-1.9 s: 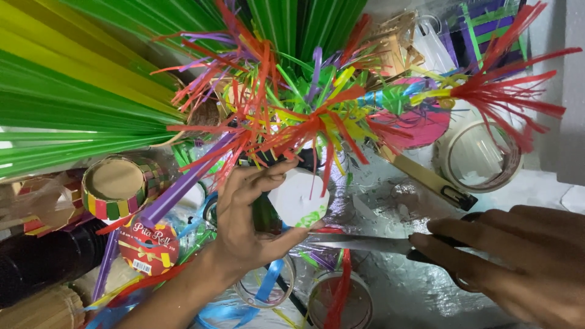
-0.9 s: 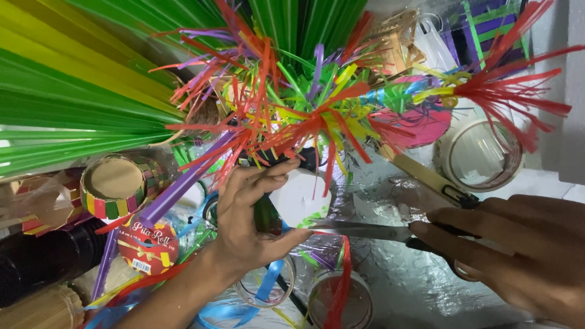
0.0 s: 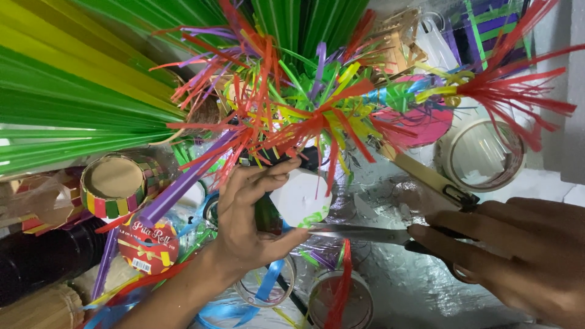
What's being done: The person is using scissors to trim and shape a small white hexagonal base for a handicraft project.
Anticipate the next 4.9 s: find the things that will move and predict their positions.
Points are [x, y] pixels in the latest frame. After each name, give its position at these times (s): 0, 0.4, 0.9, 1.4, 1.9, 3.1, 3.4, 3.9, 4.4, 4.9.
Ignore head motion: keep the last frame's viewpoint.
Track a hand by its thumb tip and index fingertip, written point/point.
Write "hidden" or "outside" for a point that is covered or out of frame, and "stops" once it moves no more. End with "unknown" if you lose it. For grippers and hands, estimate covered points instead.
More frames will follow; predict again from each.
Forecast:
right hand: [457, 262]/[419, 231] [457, 263]/[419, 232] [459, 259]/[418, 227] [460, 262]/[421, 235] [465, 259]/[424, 226] [468, 252]/[425, 222] [464, 248]/[422, 223] [467, 254]/[424, 226] [464, 251]/[425, 228] [461, 251]/[420, 229]

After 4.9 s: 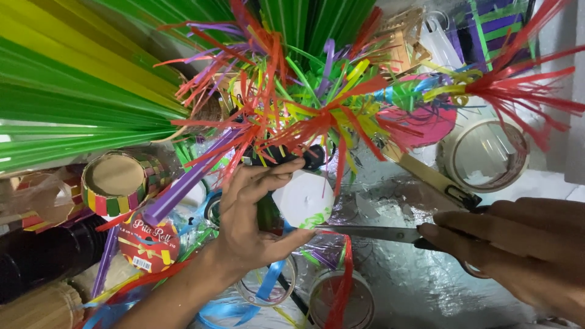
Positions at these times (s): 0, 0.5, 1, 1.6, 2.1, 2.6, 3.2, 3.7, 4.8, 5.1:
right hand: [464, 252]/[424, 229] [461, 254]/[423, 228] [462, 253]/[427, 229] [452, 252]/[419, 227] [464, 239]/[427, 220] [471, 255]/[431, 222] [468, 245]/[424, 219] [471, 248]/[424, 220] [460, 246]/[422, 224] [463, 255]/[422, 230]

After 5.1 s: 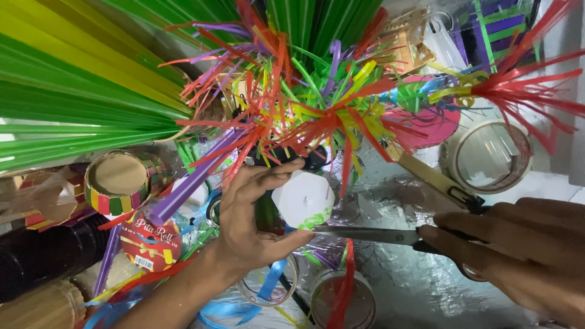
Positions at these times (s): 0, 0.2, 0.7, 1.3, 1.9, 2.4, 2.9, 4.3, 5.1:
white faceted paper base with green bits: [303, 200] [303, 200] [305, 201] [295, 200] [291, 202] [253, 259] [305, 261] [234, 207] [202, 182]
black-handled scissors: [412, 238] [409, 236] [408, 235] [425, 229] [423, 229] [423, 207] [444, 217] [390, 218] [381, 214]
left hand: [316, 224]/[281, 178] [317, 226]/[282, 177] [320, 228]/[282, 176] [315, 232]/[267, 184] [309, 231]/[258, 185] [274, 298]/[238, 225] [299, 278]/[296, 232] [254, 254]/[192, 185] [205, 232]/[165, 153]
right hand: [467, 257]/[425, 231] [467, 254]/[425, 228] [468, 254]/[423, 227] [478, 257]/[438, 223] [479, 250]/[439, 220] [470, 246]/[426, 196] [495, 263]/[459, 206] [453, 234]/[389, 218] [436, 249]/[387, 216]

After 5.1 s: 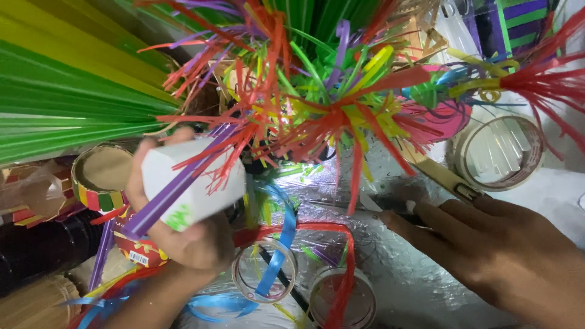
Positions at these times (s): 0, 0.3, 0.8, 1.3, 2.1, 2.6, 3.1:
white faceted paper base with green bits: [193, 181] [195, 179] [210, 186] [217, 187] [224, 188] stops
black-handled scissors: [384, 213] [376, 212] [374, 212] [373, 210] stops
left hand: [196, 236]/[153, 148] [197, 233]/[151, 147] [217, 233]/[172, 151] [222, 232]/[181, 148] [229, 238]/[183, 159] [230, 236]/[186, 157] [232, 235]/[188, 157]
right hand: [441, 249]/[391, 215] [429, 229]/[368, 211] [419, 230]/[367, 213] [425, 235]/[363, 211] [411, 226]/[360, 210] [413, 223]/[361, 209] [415, 223]/[360, 205]

